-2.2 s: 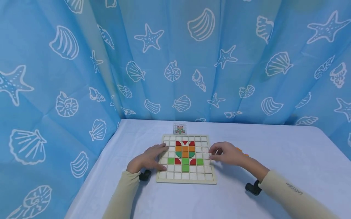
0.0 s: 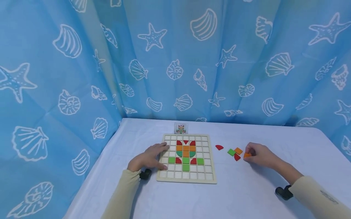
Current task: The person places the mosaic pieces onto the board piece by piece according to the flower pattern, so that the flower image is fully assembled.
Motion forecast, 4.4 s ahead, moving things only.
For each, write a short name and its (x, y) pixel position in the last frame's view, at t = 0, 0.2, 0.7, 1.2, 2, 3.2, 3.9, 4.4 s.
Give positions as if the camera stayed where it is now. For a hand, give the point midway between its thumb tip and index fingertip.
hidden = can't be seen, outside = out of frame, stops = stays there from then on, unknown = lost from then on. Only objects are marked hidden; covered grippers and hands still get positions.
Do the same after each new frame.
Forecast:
orange square tile: (247, 156) (248, 153) (240, 146) (219, 144) (186, 155) (178, 168) stops
right hand: (244, 155) (245, 153) (236, 145) (217, 142) (187, 153) (178, 165) (187, 154) (211, 141)

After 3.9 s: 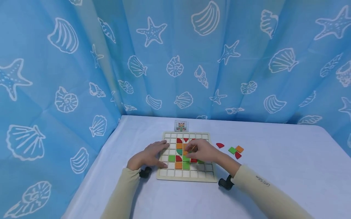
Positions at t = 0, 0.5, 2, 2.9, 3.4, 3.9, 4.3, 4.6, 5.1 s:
red quarter-circle tile: (220, 145) (220, 145) (220, 144) (214, 143) (203, 143) (186, 155) (175, 162) (172, 165) (172, 166)
right hand: (188, 152) (212, 139) (218, 144) (212, 143) (203, 142) (184, 151) (174, 158) (171, 160) (169, 163)

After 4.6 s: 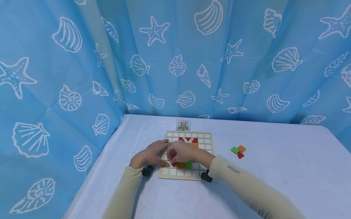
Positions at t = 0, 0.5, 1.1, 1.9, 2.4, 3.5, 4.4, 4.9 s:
right hand: (173, 159) (171, 162) (173, 162) (175, 162) (192, 148) (238, 144) (240, 148) (241, 149)

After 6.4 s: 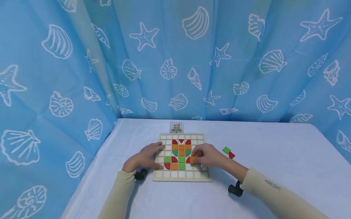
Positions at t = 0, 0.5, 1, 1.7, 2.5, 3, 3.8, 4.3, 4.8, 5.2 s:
orange square tile: (194, 160) (190, 166) stops
right hand: (195, 156) (191, 162) (190, 164) (190, 163) (190, 163) (190, 160) (179, 162) (194, 152) (219, 149) (226, 152)

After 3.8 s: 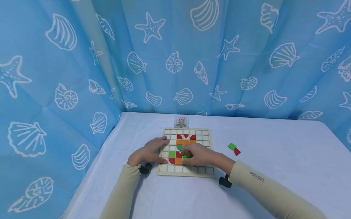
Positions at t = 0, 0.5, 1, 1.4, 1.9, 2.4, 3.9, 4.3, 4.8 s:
red quarter-circle tile: (237, 151) (237, 151) (237, 151) (237, 151) (238, 150) (239, 150) (208, 154) (202, 161) (201, 162)
right hand: (184, 158) (199, 148) (224, 145) (232, 148) (234, 149) (236, 150) (208, 154) (203, 158) (201, 160)

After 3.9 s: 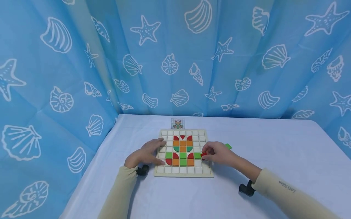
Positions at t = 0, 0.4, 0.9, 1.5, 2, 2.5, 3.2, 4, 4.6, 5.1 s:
red quarter-circle tile: (204, 155) (198, 161) stops
green square tile: (228, 147) (228, 147) (228, 147) (228, 147) (228, 147) (228, 147) (228, 147) (228, 147) (223, 144) (197, 152)
right hand: (204, 154) (199, 159) (197, 160) (197, 160) (198, 160) (209, 147) (226, 144) (227, 147) (223, 142) (197, 149)

